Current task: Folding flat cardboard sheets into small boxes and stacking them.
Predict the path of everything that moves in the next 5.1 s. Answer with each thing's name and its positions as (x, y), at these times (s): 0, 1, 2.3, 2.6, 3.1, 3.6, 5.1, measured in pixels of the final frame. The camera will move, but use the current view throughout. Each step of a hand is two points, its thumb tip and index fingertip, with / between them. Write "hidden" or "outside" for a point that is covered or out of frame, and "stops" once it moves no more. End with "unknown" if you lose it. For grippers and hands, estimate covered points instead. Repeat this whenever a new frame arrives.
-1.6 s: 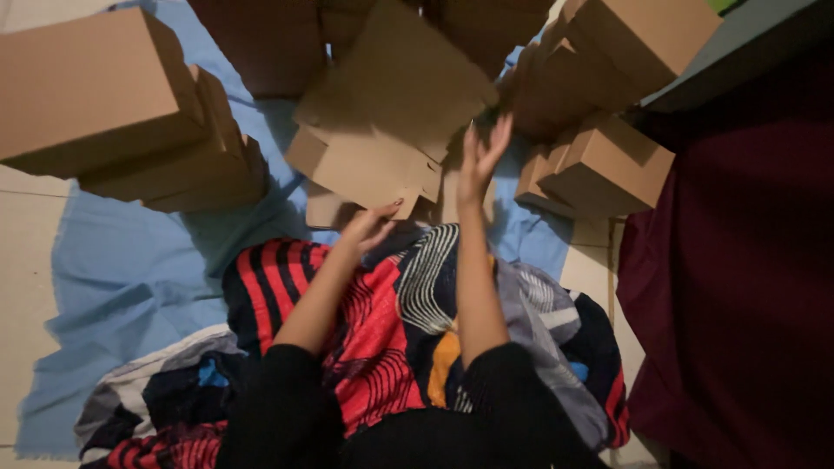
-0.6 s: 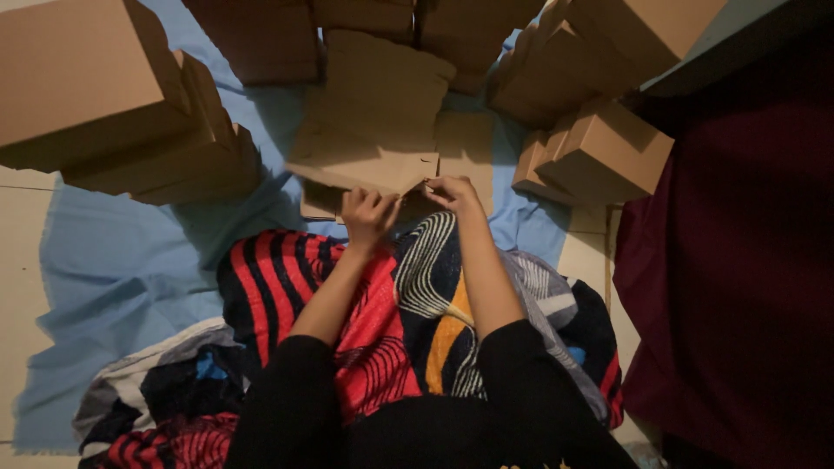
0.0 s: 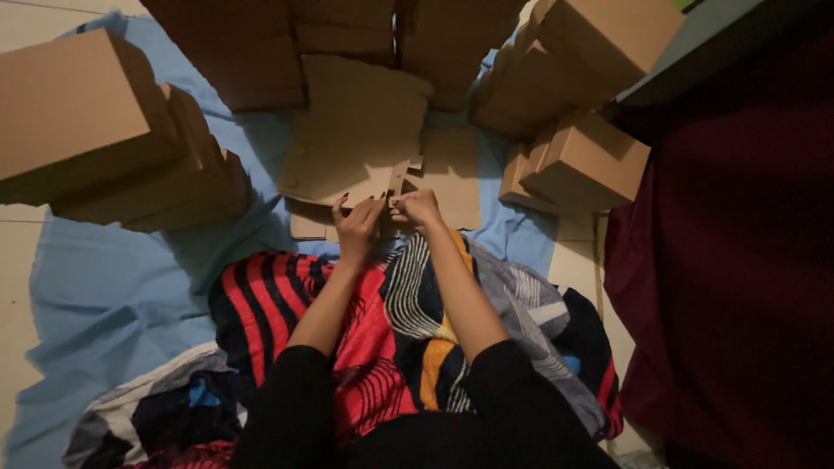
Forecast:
brown cardboard box blank: (357, 135) (361, 140) (356, 146) (356, 146) (363, 150) (379, 151) (394, 138)
left hand: (375, 207)/(388, 198) (380, 212)/(391, 203) (380, 216)/(388, 208) (380, 218)/(385, 215) (323, 200)/(329, 195) (328, 199)/(314, 200) (364, 206)/(362, 203)
right hand: (400, 205)/(397, 200) (398, 211)/(401, 205) (395, 206)/(396, 203) (391, 207)/(394, 208) (409, 193)/(414, 195) (433, 181)/(442, 177) (381, 198)/(381, 202)

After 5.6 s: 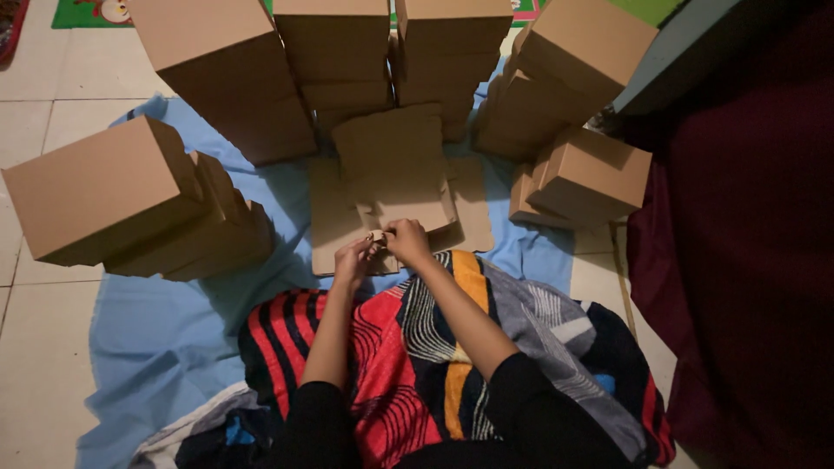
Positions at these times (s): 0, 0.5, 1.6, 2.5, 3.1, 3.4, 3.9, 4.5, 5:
brown cardboard box blank: (395, 172) (394, 174) (399, 183) (382, 180) (365, 192) (369, 194) (365, 212) (363, 219) (362, 219)
left hand: (370, 239)/(372, 237) (371, 241)/(370, 237) (373, 240)/(361, 235) (390, 192)/(389, 180) (406, 186)/(404, 179) (406, 195)/(404, 182) (407, 231)/(401, 216) (399, 238)/(402, 231) (397, 237)/(399, 228)
right hand: (389, 235)/(382, 235) (386, 235)/(380, 229) (412, 211)/(428, 206) (415, 210)/(433, 189) (417, 206)/(413, 211) (423, 205)/(425, 211) (417, 219)/(414, 220) (410, 226)/(415, 225) (413, 227)/(417, 230)

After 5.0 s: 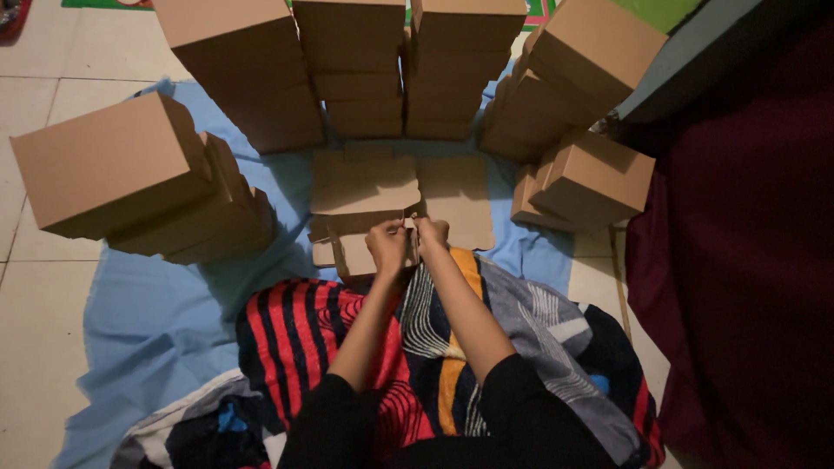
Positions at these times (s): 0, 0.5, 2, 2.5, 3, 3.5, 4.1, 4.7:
brown cardboard box blank: (366, 211) (364, 213) (389, 202) (412, 192) (421, 192) (428, 192) (411, 208) (408, 202)
left hand: (400, 230)/(403, 222) (404, 229)/(404, 227) (364, 231)/(363, 236) (387, 244)/(384, 228) (385, 250)/(388, 219) (386, 246)/(391, 218) (382, 237)/(380, 234) (373, 235)/(369, 229)
right hand: (415, 222)/(420, 225) (407, 219)/(408, 218) (403, 207)/(402, 195) (362, 229)/(361, 209) (405, 202)/(413, 189) (419, 202)/(418, 199) (392, 223)/(389, 222) (393, 228)/(389, 223)

